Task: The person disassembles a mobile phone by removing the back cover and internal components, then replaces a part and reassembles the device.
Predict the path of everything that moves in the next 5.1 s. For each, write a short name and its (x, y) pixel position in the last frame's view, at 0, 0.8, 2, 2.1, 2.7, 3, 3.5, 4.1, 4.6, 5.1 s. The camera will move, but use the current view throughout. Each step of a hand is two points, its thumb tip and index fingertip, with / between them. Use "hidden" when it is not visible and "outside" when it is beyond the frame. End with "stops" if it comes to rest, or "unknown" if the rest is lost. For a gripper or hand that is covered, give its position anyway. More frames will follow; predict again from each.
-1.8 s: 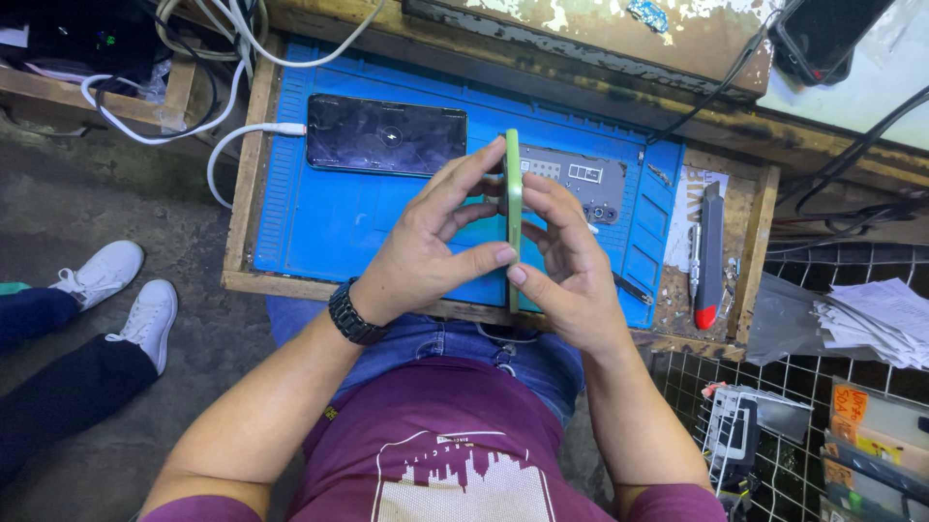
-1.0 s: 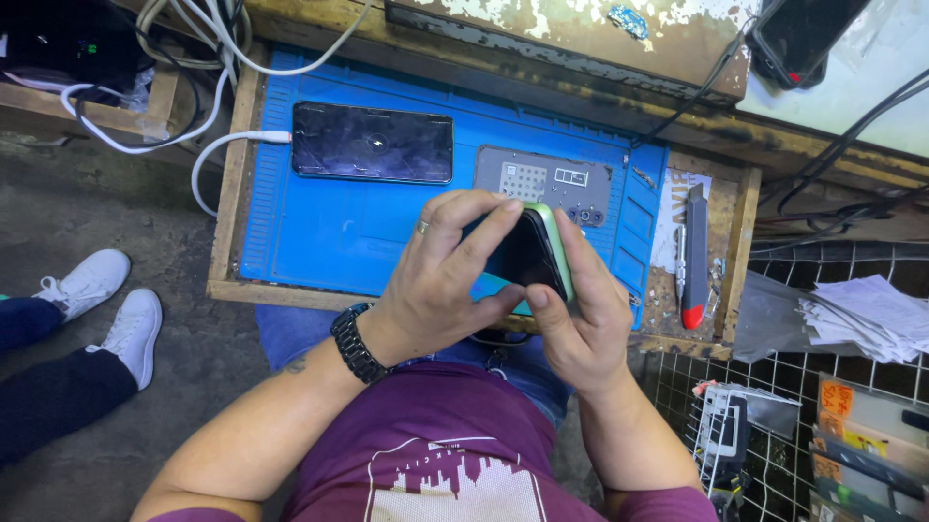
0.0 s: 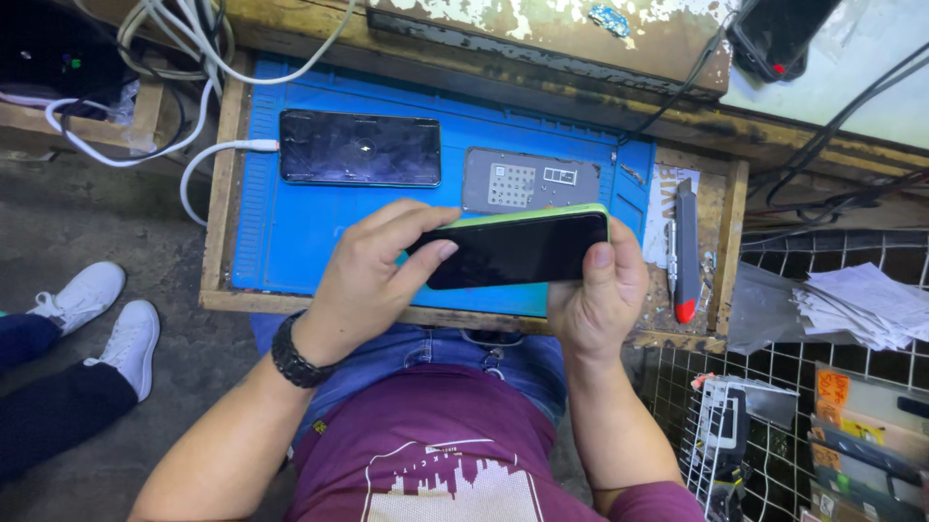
green-framed smartphone: (511, 249) (455, 229) (468, 281) (465, 281) (460, 285) (459, 283) (461, 283) (461, 283) (447, 285) (414, 277)
left hand: (454, 251)/(459, 213) (377, 240)/(382, 201) (447, 315)/(440, 288) (445, 317)/(441, 293) (445, 323)/(435, 301) (440, 309)/(432, 287) (441, 305)/(435, 283) (453, 295)/(446, 271) (444, 293)/(431, 275) (413, 287)/(400, 262)
right hand: (603, 251)/(592, 216) (528, 267)/(542, 232) (513, 304)/(507, 271) (509, 303)/(502, 273) (503, 307)/(501, 283) (502, 308)/(494, 277) (500, 302)/(500, 276) (471, 293)/(467, 275) (454, 296)/(452, 278) (420, 288)/(411, 257)

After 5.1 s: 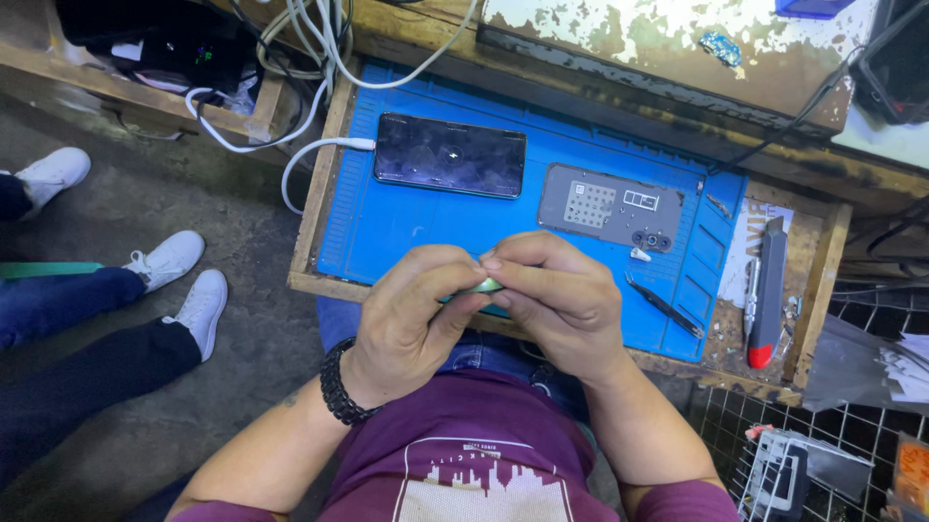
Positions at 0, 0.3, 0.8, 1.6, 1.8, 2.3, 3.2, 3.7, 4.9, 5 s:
green-framed smartphone: (488, 286) (479, 285) (490, 282) (523, 262) (521, 258) (521, 255) (540, 257) (541, 256) (528, 258) (527, 258)
left hand: (486, 295)/(479, 270) (477, 290)/(463, 272) (469, 295)/(466, 265) (485, 263)/(488, 249) (487, 259)/(491, 249) (483, 256)/(487, 244) (481, 259)/(486, 246) (499, 262)/(502, 244) (503, 266)/(499, 255) (504, 266)/(502, 252)
right hand: (490, 297)/(487, 266) (477, 295)/(473, 267) (506, 304)/(493, 270) (509, 270)/(506, 246) (506, 264)/(507, 246) (501, 260)/(500, 245) (566, 274)/(568, 250) (586, 276)/(588, 249) (522, 270)/(520, 254) (522, 270)/(520, 252)

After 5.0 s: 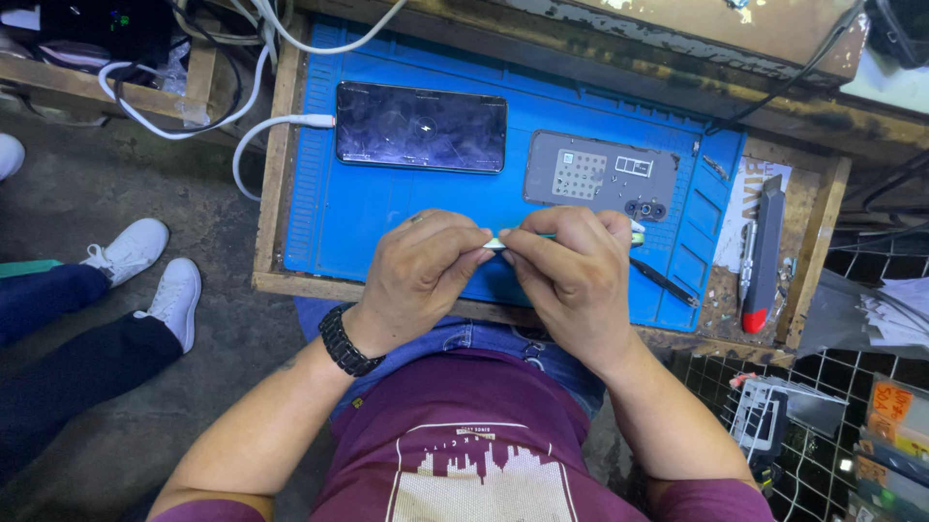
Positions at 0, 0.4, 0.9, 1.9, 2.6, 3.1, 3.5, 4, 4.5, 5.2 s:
green-framed smartphone: (514, 244) (512, 245) (509, 246) (547, 251) (575, 240) (590, 249) (592, 246) (619, 277) (605, 268) (598, 264)
left hand: (489, 253)/(485, 238) (473, 257)/(467, 238) (477, 255)/(468, 245) (513, 263)/(513, 248) (559, 262)/(563, 247) (584, 263)/(585, 247) (600, 259)/(604, 246) (560, 274)/(581, 254) (584, 285)/(601, 251) (564, 286)/(568, 257)
right hand: (509, 256)/(506, 237) (501, 257)/(498, 237) (487, 259)/(486, 243) (576, 255)/(574, 236) (581, 253)/(584, 231) (608, 264)/(612, 244) (606, 260)/(609, 240) (654, 298)/(664, 268) (639, 284)/(643, 246) (653, 276)/(644, 247)

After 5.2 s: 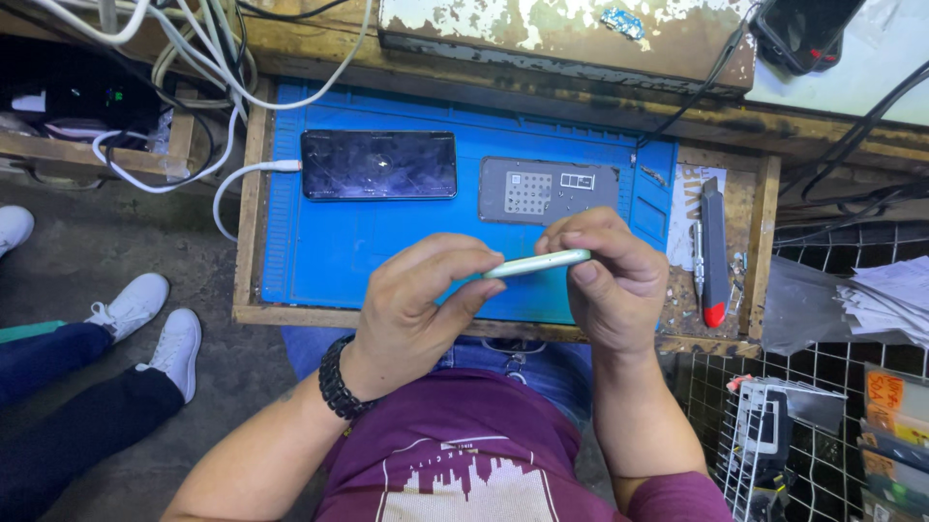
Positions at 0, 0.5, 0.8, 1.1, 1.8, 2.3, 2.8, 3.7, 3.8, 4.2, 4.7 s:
green-framed smartphone: (528, 265) (529, 269) (527, 276) (492, 278) (479, 282) (452, 267) (446, 254) (495, 250) (496, 249) (509, 253) (521, 262)
left hand: (501, 289)/(498, 261) (507, 289)/(495, 271) (501, 295)/(492, 278) (475, 307)/(480, 264) (466, 293)/(454, 276) (427, 281)/(425, 258) (428, 263)/(422, 249) (486, 262)/(481, 249) (483, 262)/(478, 251) (481, 264)/(478, 256) (523, 274)/(521, 261)
right hand: (579, 272)/(568, 247) (530, 281)/(534, 256) (532, 291)/(531, 265) (533, 288)/(527, 259) (488, 299)/(479, 256) (472, 275)/(467, 255) (461, 266)/(461, 247) (514, 261)/(509, 244) (514, 261)/(511, 245) (549, 266)/(545, 250) (545, 276)/(542, 257)

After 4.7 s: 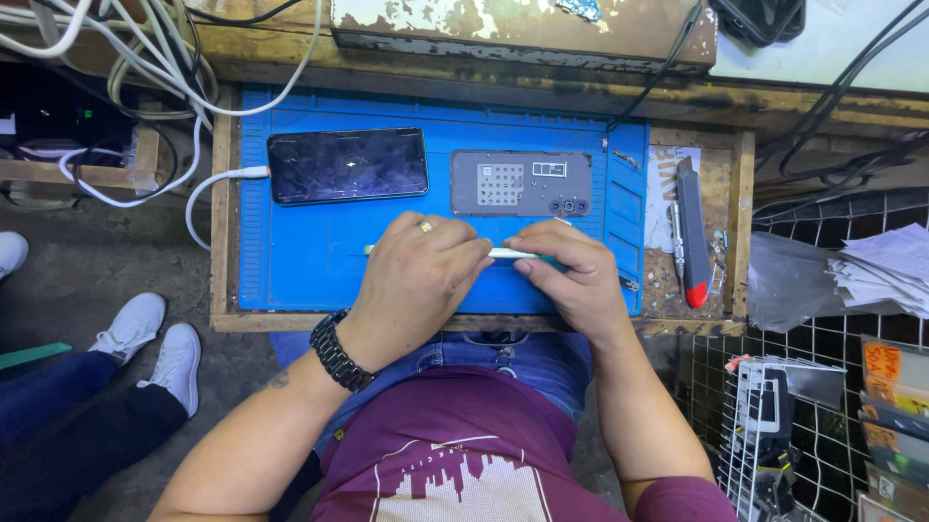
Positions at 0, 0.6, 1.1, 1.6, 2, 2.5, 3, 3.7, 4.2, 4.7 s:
green-framed smartphone: (489, 254) (449, 266) (418, 268) (418, 264) (414, 261) (505, 202) (491, 223) (490, 215) (430, 238) (430, 252)
left hand: (490, 265)/(487, 253) (391, 275)/(385, 261) (396, 277)/(393, 260) (387, 280)/(401, 267) (392, 272)/(388, 255) (426, 248)/(422, 208) (481, 267)/(471, 220) (452, 252)/(436, 194) (423, 270)/(449, 216) (360, 248)/(460, 246)
right hand: (517, 267)/(512, 247) (517, 276)/(511, 258) (456, 285)/(442, 272) (457, 278)/(446, 268) (455, 272)/(443, 261) (541, 213)/(550, 183) (518, 225)/(516, 202) (508, 247)/(530, 201) (444, 328)/(473, 268) (493, 255)/(490, 211)

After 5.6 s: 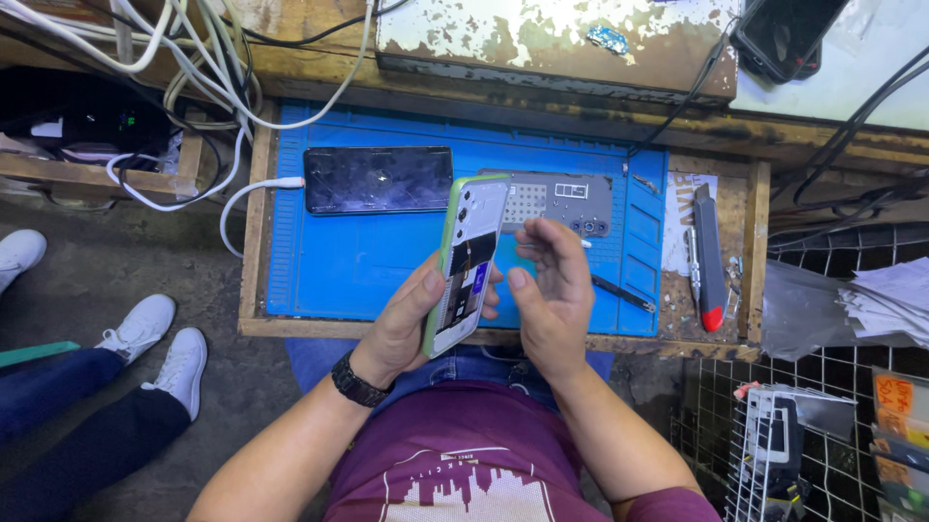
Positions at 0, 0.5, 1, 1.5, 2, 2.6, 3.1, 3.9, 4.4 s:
green-framed smartphone: (467, 262) (467, 254) (491, 247) (482, 224) (480, 228) (482, 234) (484, 234) (485, 236) (476, 229)
left hand: (431, 276)/(484, 254) (435, 261)/(482, 238) (504, 299)/(477, 210) (500, 275)/(446, 192) (501, 277)/(443, 198) (501, 283)/(446, 204) (503, 284)/(451, 205) (503, 284)/(452, 208) (494, 280)/(433, 203)
right hand: (512, 272)/(540, 220) (452, 312)/(466, 252) (512, 278)/(512, 248) (512, 255)/(514, 239) (509, 256)/(513, 242) (511, 258)/(517, 247) (511, 260)/(517, 248) (511, 262)/(517, 251) (508, 262)/(510, 241)

